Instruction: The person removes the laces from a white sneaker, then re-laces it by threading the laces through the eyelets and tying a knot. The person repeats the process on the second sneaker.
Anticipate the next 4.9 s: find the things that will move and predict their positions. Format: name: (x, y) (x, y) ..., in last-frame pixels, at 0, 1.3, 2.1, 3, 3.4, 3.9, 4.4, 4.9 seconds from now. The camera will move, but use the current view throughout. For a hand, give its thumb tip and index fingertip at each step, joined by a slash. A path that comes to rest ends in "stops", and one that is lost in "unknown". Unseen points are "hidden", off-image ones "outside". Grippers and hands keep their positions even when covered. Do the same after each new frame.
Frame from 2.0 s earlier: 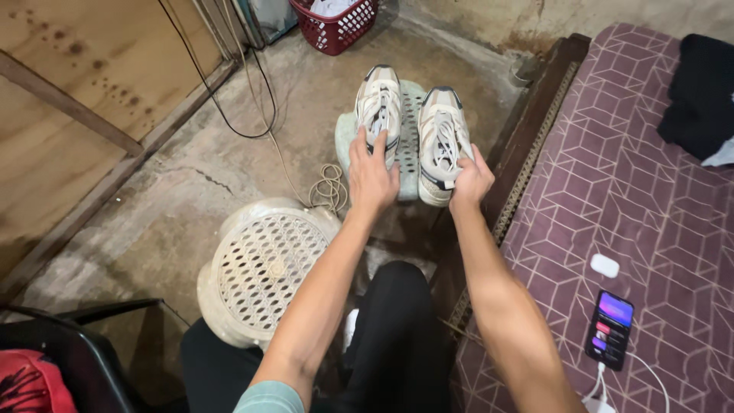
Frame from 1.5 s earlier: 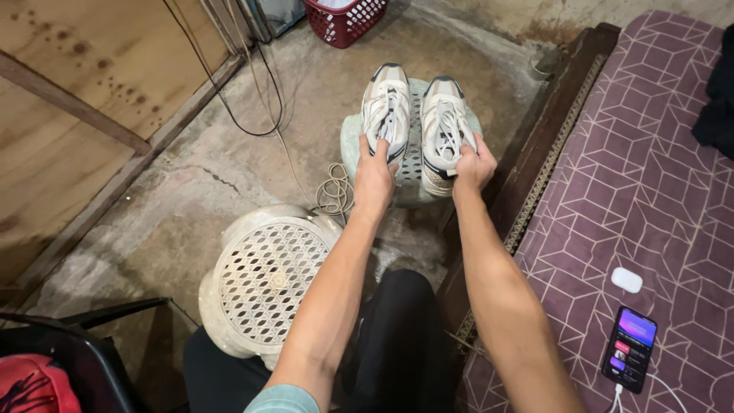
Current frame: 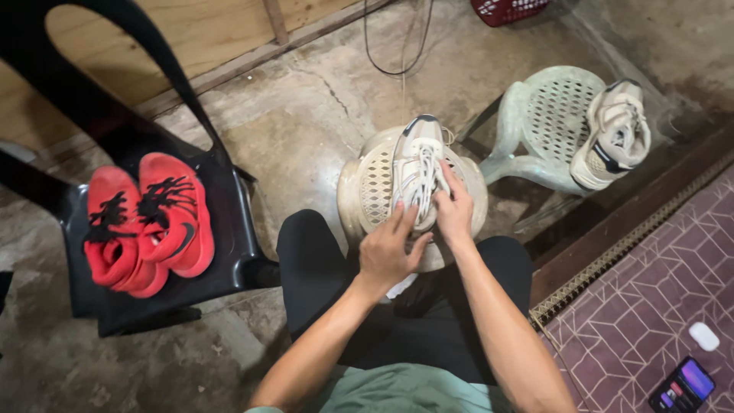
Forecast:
white sneaker: (417, 170) (411, 179) (411, 187) stops
white shoelace: (423, 172) (413, 177) (443, 176) (429, 183) (433, 185) (431, 195) (431, 188) (428, 186)
left hand: (426, 237)/(413, 209) (410, 194)/(401, 188) (432, 183)/(440, 175) (412, 176)/(416, 174) (415, 156)/(425, 153) (423, 159)/(431, 163) (405, 159)/(414, 161) (403, 165)/(422, 177)
right hand: (439, 195)/(442, 163) (431, 197)/(431, 167) (453, 171)/(445, 151) (466, 174)/(460, 166) (464, 176)/(456, 171) (451, 187)/(442, 183) (459, 183)/(451, 175) (447, 184)/(441, 172)

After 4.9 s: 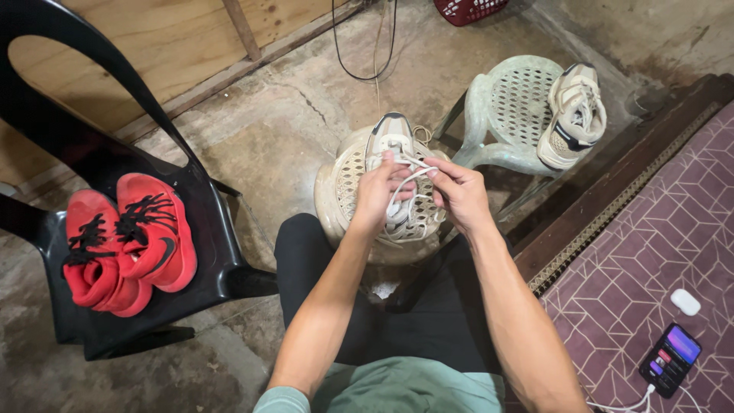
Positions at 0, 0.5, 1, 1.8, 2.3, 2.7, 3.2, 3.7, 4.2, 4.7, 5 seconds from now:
white shoelace: (412, 176) (389, 155) (389, 164) (390, 155) (412, 148) (408, 160) (406, 151) (401, 170) (407, 160) (396, 137) (414, 149)
left hand: (387, 156)/(406, 168) (281, 117)/(295, 116) (294, 117)/(298, 107) (307, 117)/(279, 112) (420, 155)/(417, 149) (405, 164)/(406, 162) (380, 142)/(374, 171) (296, 132)/(289, 125) (407, 151)/(411, 142) (375, 145)/(372, 142) (417, 154)/(415, 141)
right hand: (430, 172)/(423, 161) (470, 163)/(464, 157) (505, 190)/(506, 175) (435, 165)/(431, 163) (431, 151)/(428, 146) (420, 166)/(420, 157) (458, 144)/(456, 139) (536, 165)/(541, 154) (413, 162)/(405, 154) (474, 146)/(477, 138) (419, 139)/(405, 146)

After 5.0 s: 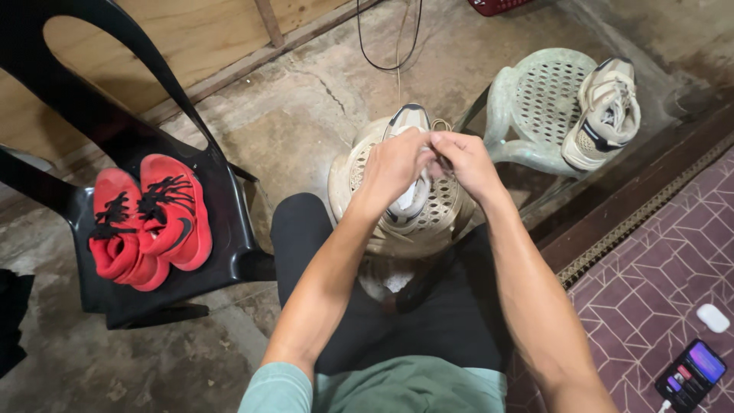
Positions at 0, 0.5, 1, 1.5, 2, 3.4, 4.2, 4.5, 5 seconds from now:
white shoelace: (429, 149) (419, 135) (426, 149) (424, 156) (419, 152) (424, 152) (416, 153) (420, 147) (429, 154)
left hand: (432, 155)/(431, 141) (417, 144)/(411, 120) (410, 177)/(415, 154) (423, 194)/(422, 186) (420, 193)/(414, 190) (427, 164)/(425, 154) (395, 125)/(394, 126) (419, 131)/(418, 126) (419, 159)/(417, 146)
right hand: (435, 138)/(420, 145) (446, 130)/(441, 129) (442, 141)/(434, 142) (434, 144)/(433, 140) (437, 145)/(431, 139) (436, 157)/(433, 152) (423, 165)/(432, 148) (429, 139)/(431, 121) (452, 141)/(448, 138)

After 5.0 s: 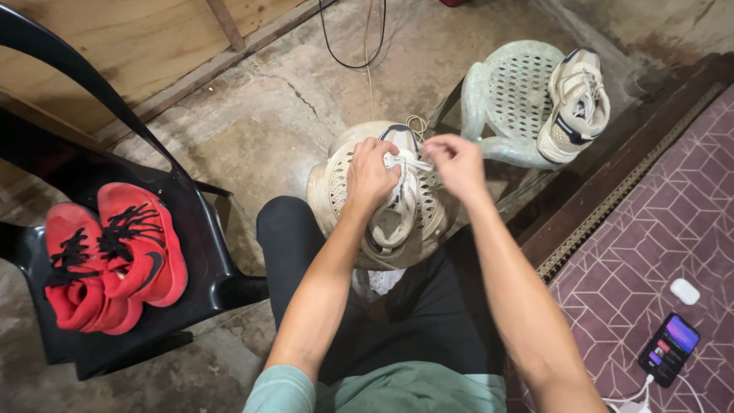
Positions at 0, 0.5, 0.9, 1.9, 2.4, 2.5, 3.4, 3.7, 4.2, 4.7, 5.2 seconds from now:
white shoelace: (408, 162) (400, 162) (400, 161) (398, 163) (397, 162) (396, 162) (399, 160) (387, 153) (389, 161) (388, 158) (369, 151)
left hand: (398, 167)/(396, 155) (397, 162)/(395, 158) (398, 162)/(395, 158) (400, 163)/(397, 158) (398, 163)/(396, 157) (397, 163)/(395, 156) (395, 162)/(391, 159) (352, 138)/(353, 129) (377, 152)/(377, 147) (366, 145)/(373, 148) (253, 101)/(266, 112)
right hand: (430, 147)/(426, 144) (410, 161)/(412, 157) (408, 160)/(410, 156) (405, 160)/(406, 154) (407, 159)/(407, 156) (406, 159)/(406, 155) (402, 164)/(406, 155) (401, 174)/(409, 147) stops

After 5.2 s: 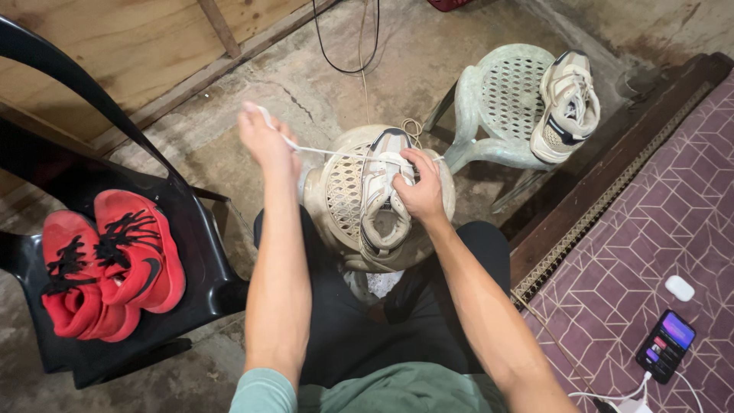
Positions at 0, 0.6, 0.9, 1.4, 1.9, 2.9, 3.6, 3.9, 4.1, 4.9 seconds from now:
white shoelace: (365, 156) (384, 157) (374, 149) (394, 174) (396, 164) (388, 168) (382, 170) (384, 171) (385, 171) (380, 165)
left hand: (249, 107)/(261, 117) (357, 143)/(357, 143) (323, 123)/(313, 112) (380, 112)/(391, 89) (272, 103)/(290, 84) (391, 183)/(378, 153) (380, 167)/(373, 162) (382, 169)/(374, 156) (381, 169)/(374, 156) (376, 162)/(373, 160)
right hand: (398, 177)/(404, 155) (399, 177)/(404, 156) (399, 174)/(404, 152) (406, 155)/(400, 131) (476, 156)/(469, 163) (398, 160)/(399, 157) (383, 170)/(388, 169) (384, 173)/(386, 168) (384, 174)/(386, 169) (384, 169)/(386, 162)

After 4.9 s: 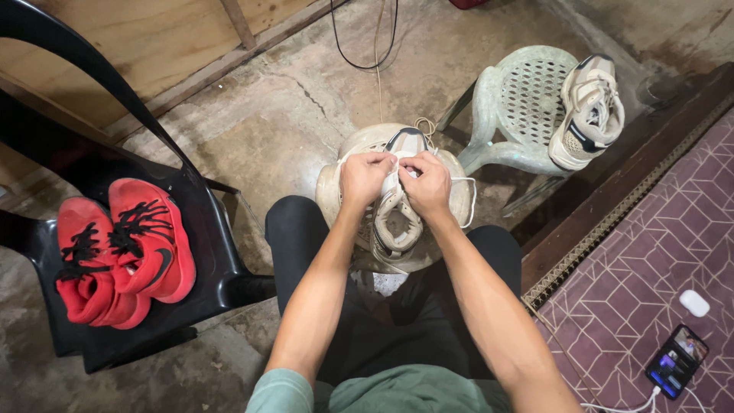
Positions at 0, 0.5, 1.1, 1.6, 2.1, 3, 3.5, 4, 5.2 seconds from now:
white shoelace: (395, 164) (390, 162) (381, 156) (398, 166) (385, 158) (402, 164) (399, 161) (400, 163) (407, 156)
left hand: (390, 161)/(387, 158) (287, 108)/(286, 104) (293, 122)/(301, 120) (388, 173)/(379, 168) (324, 129)/(325, 128) (391, 163)/(393, 162) (382, 151)/(375, 159) (386, 168)/(386, 166) (396, 107)/(402, 107)
right hand: (398, 168)/(401, 162) (409, 180)/(430, 152) (408, 181)/(426, 155) (416, 181)/(428, 155) (411, 183)/(422, 155) (410, 178)/(424, 151) (409, 178)/(425, 151) (410, 179)/(424, 152) (458, 100)/(450, 92)

